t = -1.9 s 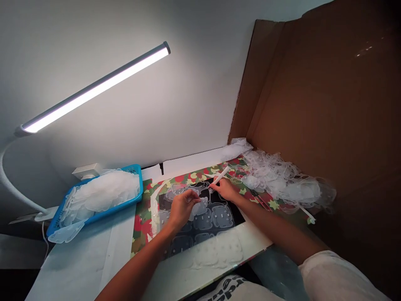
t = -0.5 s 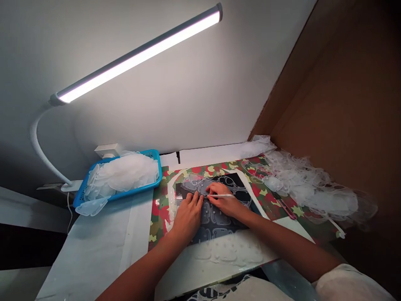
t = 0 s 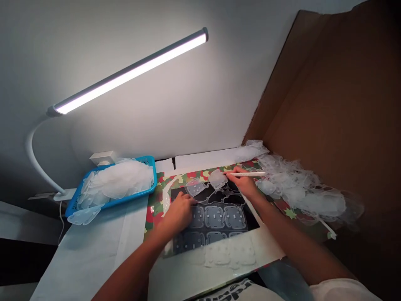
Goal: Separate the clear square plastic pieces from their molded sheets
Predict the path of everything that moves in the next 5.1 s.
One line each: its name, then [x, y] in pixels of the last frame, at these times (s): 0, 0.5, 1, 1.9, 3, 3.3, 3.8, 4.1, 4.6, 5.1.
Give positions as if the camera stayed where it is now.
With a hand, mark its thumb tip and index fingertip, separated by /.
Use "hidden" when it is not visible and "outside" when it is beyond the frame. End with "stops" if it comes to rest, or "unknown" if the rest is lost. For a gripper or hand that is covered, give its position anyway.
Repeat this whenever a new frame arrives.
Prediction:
white craft knife: [246, 174] [233, 179] [229, 180] [204, 188] [227, 192] [224, 186] [225, 180] [259, 170] [263, 175] [257, 185]
bunch of clear square plastic pieces: hidden [204, 202] [200, 204] hidden [178, 210] [190, 208] [197, 203] [182, 216] [183, 222] [176, 218]
left hand: [189, 207]/[198, 203] [205, 196]/[203, 197] [202, 198]/[199, 200] [182, 204]/[190, 193] [188, 184]/[193, 194] [200, 202]/[197, 206] [197, 199]/[199, 204] [179, 202]/[185, 199] [182, 204]/[189, 202] [172, 202]/[177, 200]
right hand: [229, 172]/[233, 177] [214, 189]/[222, 191] [218, 185]/[223, 187] [193, 191]/[197, 194] [207, 188]/[205, 191] [203, 197]/[210, 200] [212, 184]/[215, 189] [237, 169]/[243, 174] [241, 175]/[245, 179] [234, 185]/[236, 188]

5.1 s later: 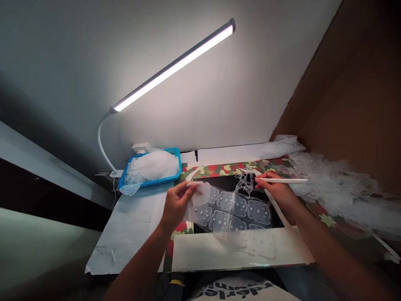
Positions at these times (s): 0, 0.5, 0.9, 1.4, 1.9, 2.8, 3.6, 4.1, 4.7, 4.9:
white craft knife: [283, 181] [280, 183] [278, 183] [281, 183] [279, 180] [271, 210] [314, 200] [290, 188] [291, 185] [267, 196]
clear molded plastic sheet: [232, 214] [229, 214] [231, 212] [230, 213] [233, 213] [221, 197] [222, 194] [223, 193] [223, 196] [226, 199]
bunch of clear square plastic pieces: [197, 199] [145, 151] [163, 157] [165, 156] [165, 156] [165, 156] [165, 156] hidden hidden hidden
bunch of clear square plastic pieces: hidden hidden hidden hidden hidden hidden [265, 189] [249, 201] [227, 207] hidden
left hand: [194, 184]/[199, 184] [160, 147]/[161, 150] [172, 148]/[168, 149] [175, 140]/[171, 142] [222, 190]/[221, 184] [239, 225]/[248, 211] [243, 211]/[246, 201] [249, 196]/[248, 196] [219, 199]/[227, 204] [222, 203]/[225, 195]
right hand: [256, 179]/[258, 182] [255, 181]/[257, 185] [252, 181]/[256, 186] [256, 180]/[259, 185] [257, 180]/[261, 182] [251, 208]/[254, 211] [284, 188]/[286, 195] [265, 190]/[269, 195] [269, 185]/[271, 189] [249, 193]/[251, 197]

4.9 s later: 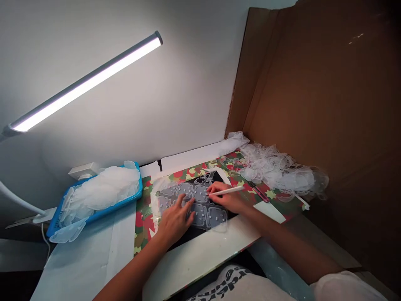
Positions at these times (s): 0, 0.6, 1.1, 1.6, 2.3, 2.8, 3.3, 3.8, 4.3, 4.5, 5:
white craft knife: [226, 191] [212, 203] [243, 178] [225, 178] [227, 174] [199, 195] [200, 200] [224, 174] [207, 180] [200, 182] [209, 175]
clear molded plastic sheet: [193, 206] [188, 205] [193, 207] [194, 210] [196, 210] [190, 213] [190, 216] [195, 214] [198, 216] stops
bunch of clear square plastic pieces: hidden hidden hidden [203, 202] [172, 212] hidden hidden hidden [184, 206] [185, 207] [167, 219]
left hand: [190, 211]/[193, 201] [194, 222]/[195, 207] [195, 215]/[194, 209] [201, 196]/[200, 198] [168, 203]/[175, 201] [181, 222]/[181, 212] [180, 223]/[184, 209] [181, 217]/[182, 214] [186, 199]/[185, 202] [184, 201]/[185, 203] [167, 211]/[168, 213]
right hand: [212, 194]/[214, 197] [202, 205]/[204, 208] [223, 177]/[226, 183] [208, 189]/[212, 191] [212, 179]/[216, 181] [189, 204]/[192, 205] [188, 205]/[192, 209] [206, 176]/[209, 180] [191, 191]/[198, 192] [186, 194]/[193, 194] [198, 182]/[202, 183]

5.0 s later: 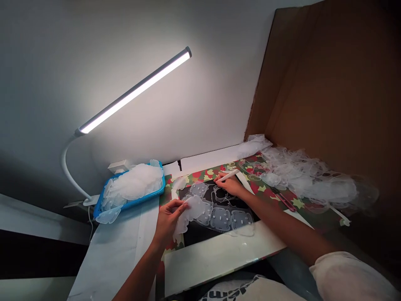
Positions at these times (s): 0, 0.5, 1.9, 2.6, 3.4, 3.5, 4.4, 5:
white craft knife: [228, 176] [245, 211] [207, 196] [232, 175] [215, 172] [213, 164] [259, 176] [254, 213]
clear molded plastic sheet: [216, 214] [210, 214] [207, 215] [216, 211] [219, 212] [219, 212] [217, 197] [212, 195]
bunch of clear square plastic pieces: [189, 212] [147, 220] [140, 230] stops
bunch of clear square plastic pieces: hidden hidden hidden [207, 180] [200, 197] [197, 196] hidden hidden
left hand: [189, 205]/[189, 208] [158, 210]/[156, 208] [206, 220]/[201, 204] [195, 187]/[201, 196] [199, 196]/[199, 200] [195, 195]/[194, 199] [208, 191]/[202, 178] [227, 228]/[228, 213]
right hand: [217, 182]/[220, 184] [229, 202]/[231, 207] [199, 199]/[201, 201] [215, 178]/[218, 182] [205, 178]/[209, 180] [204, 172]/[208, 173] [245, 177]/[248, 180] [237, 212]/[240, 214]

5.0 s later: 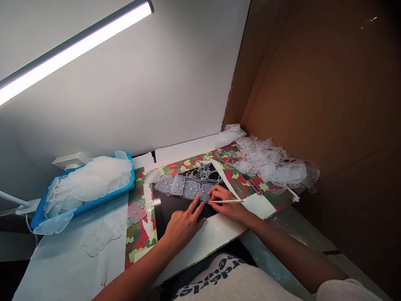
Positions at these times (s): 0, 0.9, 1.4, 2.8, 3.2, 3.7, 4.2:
white craft knife: [227, 201] [255, 183] [224, 208] [229, 177] [235, 174] [243, 177] [231, 188]
bunch of clear square plastic pieces: hidden hidden hidden [208, 198] [203, 203] [188, 202] [193, 200]
left hand: [202, 218]/[203, 203] [199, 220]/[203, 205] [198, 217]/[203, 202] [207, 191]/[207, 196] [193, 206]/[200, 205] [185, 189]/[183, 195] [199, 191]/[196, 190]
right hand: [211, 202]/[214, 204] [235, 175]/[234, 177] [210, 203]/[211, 207] [212, 183]/[216, 187] [220, 179]/[223, 183] [221, 181]/[228, 185] [210, 196]/[212, 199]

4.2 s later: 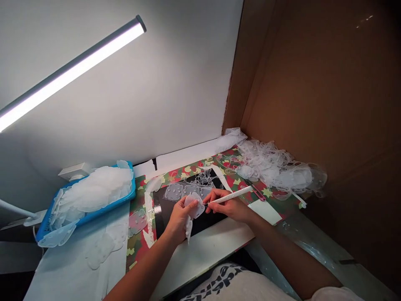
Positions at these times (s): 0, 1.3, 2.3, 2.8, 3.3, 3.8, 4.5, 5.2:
white craft knife: [232, 196] [233, 208] [223, 207] [225, 212] [241, 210] [225, 176] [225, 182] [221, 208]
bunch of clear square plastic pieces: [193, 209] [194, 214] hidden hidden [185, 216] [204, 203] [196, 215] hidden
left hand: [199, 200]/[196, 198] [205, 209]/[201, 212] [203, 222]/[207, 209] [200, 224]/[204, 209] [203, 188]/[201, 203] [206, 192]/[206, 198] [190, 217]/[196, 217] [196, 214]/[200, 209]
right hand: [209, 205]/[212, 208] [214, 203]/[212, 206] [209, 207]/[211, 211] [213, 198]/[209, 200] [218, 205]/[217, 209] [209, 186]/[216, 187] [213, 186]/[217, 189] [208, 215]/[208, 217]

